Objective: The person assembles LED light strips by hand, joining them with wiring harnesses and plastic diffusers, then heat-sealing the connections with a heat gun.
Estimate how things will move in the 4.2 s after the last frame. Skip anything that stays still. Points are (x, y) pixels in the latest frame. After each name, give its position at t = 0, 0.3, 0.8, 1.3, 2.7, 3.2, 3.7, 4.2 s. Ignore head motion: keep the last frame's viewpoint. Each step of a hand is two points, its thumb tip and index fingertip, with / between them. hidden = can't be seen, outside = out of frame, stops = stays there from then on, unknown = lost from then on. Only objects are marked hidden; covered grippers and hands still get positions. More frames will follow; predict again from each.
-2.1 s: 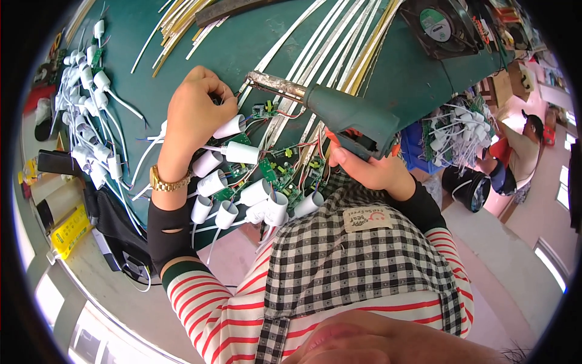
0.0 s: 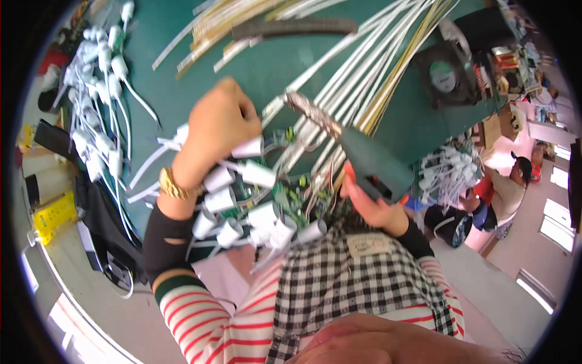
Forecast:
dark green soldering gun: (371, 162) (377, 154) (382, 156) (384, 151) (365, 157) (351, 161) (384, 154) (414, 138)
left hand: (251, 115)/(245, 116) (254, 125)/(249, 126) (251, 124)/(246, 122) (245, 126)/(240, 123) (256, 124)/(254, 121) (253, 124)/(251, 121) (255, 125)/(251, 120) (241, 123)/(238, 123)
right hand: (348, 190)/(345, 181) (357, 184)/(353, 166) (364, 184)/(362, 166) (364, 180)/(361, 165) (350, 188)/(347, 170) (340, 193)/(339, 176) (363, 185)/(356, 160) (397, 161)/(388, 140)

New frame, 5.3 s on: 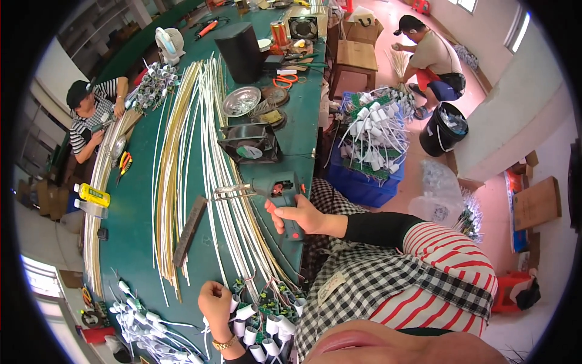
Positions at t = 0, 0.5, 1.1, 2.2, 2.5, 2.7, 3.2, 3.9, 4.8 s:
dark green soldering gun: (276, 187) (276, 184) (281, 190) (287, 186) (292, 186) (293, 184) (293, 188) (296, 187) (287, 168)
dark flat metal bar: (190, 231) (190, 231) (190, 231) (191, 224) (190, 225) (148, 216) (138, 243) (140, 250) (140, 250)
left hand: (222, 290)/(221, 291) (222, 289)/(221, 290) (221, 306)/(211, 298) (188, 240)/(177, 236) (190, 239)/(177, 236) (152, 232)/(143, 236) (142, 249)/(136, 255) (170, 241)/(169, 243) (202, 271)/(200, 270)
right hand: (277, 213)/(268, 208) (278, 211)/(269, 207) (281, 213)/(269, 209) (291, 215)/(277, 207) (295, 215)/(278, 206) (295, 214)/(279, 205) (293, 215)/(281, 206) (292, 214)/(279, 204) (297, 207)/(281, 197)

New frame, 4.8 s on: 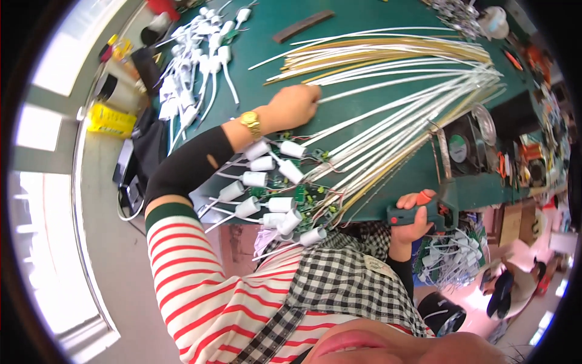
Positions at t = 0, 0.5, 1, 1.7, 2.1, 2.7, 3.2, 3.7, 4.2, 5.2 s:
dark green soldering gun: (457, 196) (449, 200) (449, 196) (446, 199) (444, 197) (409, 165) (378, 169) (368, 160) (369, 165) (423, 173)
white LED strip: (396, 83) (381, 98) stops
short thin wire: hidden hidden outside (278, 72) (307, 115) (309, 108) stops
left hand: (314, 105)/(313, 102) (231, 17)/(225, 17) outside/(197, 0) (270, 71)/(269, 68) (304, 114)/(306, 109) (307, 111)/(304, 107) (308, 113)/(306, 109) stops
right hand: (423, 209)/(426, 189) (425, 210)/(427, 190) (424, 206)/(427, 187) (424, 207)/(426, 187) (419, 207)/(422, 186) (381, 186)/(380, 169) (357, 188)/(358, 174) (347, 181)/(350, 169) (348, 187)/(349, 178) (396, 189)/(394, 169)

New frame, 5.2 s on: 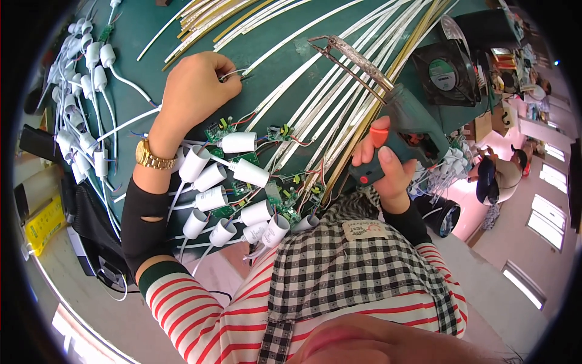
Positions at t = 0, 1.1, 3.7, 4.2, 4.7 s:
dark green soldering gun: (415, 123) (418, 126) (378, 114) (375, 108) (356, 111)
right hand: (384, 150)/(373, 119) (391, 152)/(379, 121) (348, 149)/(340, 123) (349, 144)/(342, 122) (332, 148)/(331, 127)

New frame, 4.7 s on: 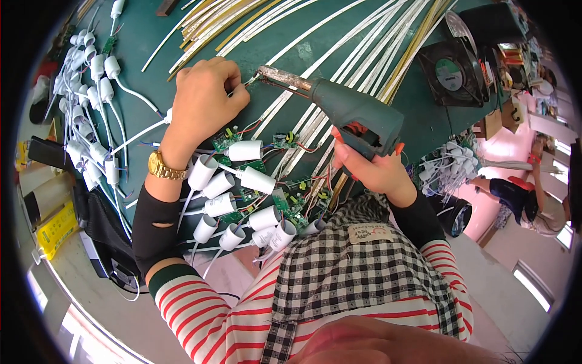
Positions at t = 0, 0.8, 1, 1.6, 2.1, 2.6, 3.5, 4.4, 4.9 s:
dark green soldering gun: (358, 115) (380, 117) (391, 117) (425, 137) (448, 166) (449, 162) (438, 126) (416, 95) (400, 103)
white LED strip: (320, 24) (320, 24) (320, 24) (320, 24) (328, 17) (310, 41) stops
short thin wire: (241, 86) (239, 86) (240, 86) (236, 83) (233, 80) hidden hidden hidden (226, 115)
white end cap with cable and circuit board: (170, 116) hidden hidden hidden hidden (201, 115) (167, 124) stops
left hand: (237, 88)/(231, 89) (234, 85)/(227, 84) (236, 87)/(228, 88) (233, 87)/(226, 86) (232, 81)/(223, 82) (252, 83)/(245, 80) (179, 23)/(177, 22) (236, 90)/(237, 87) (228, 114)/(227, 113)
right hand: (335, 153)/(334, 132) (345, 153)/(344, 129) (361, 148)/(357, 124) (397, 163)/(392, 141) (421, 182)/(418, 158) (428, 179)/(427, 157) (413, 146)/(405, 121) (389, 124)/(379, 104) (373, 138)/(361, 116)

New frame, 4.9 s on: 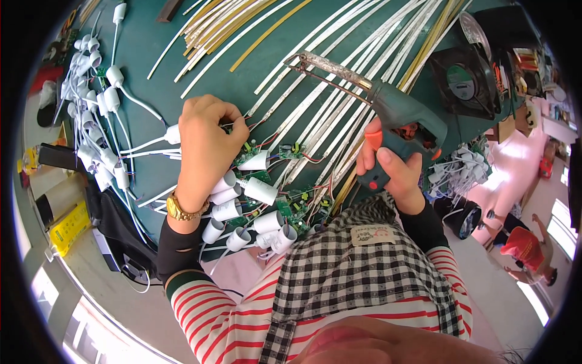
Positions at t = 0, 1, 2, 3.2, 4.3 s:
dark green soldering gun: (408, 115) (351, 163) (351, 167) (402, 159) (357, 156)
right hand: (379, 151)/(368, 127) (331, 193)/(330, 183) (334, 197)/(325, 178) (366, 186)/(365, 153) (332, 193)/(335, 183)

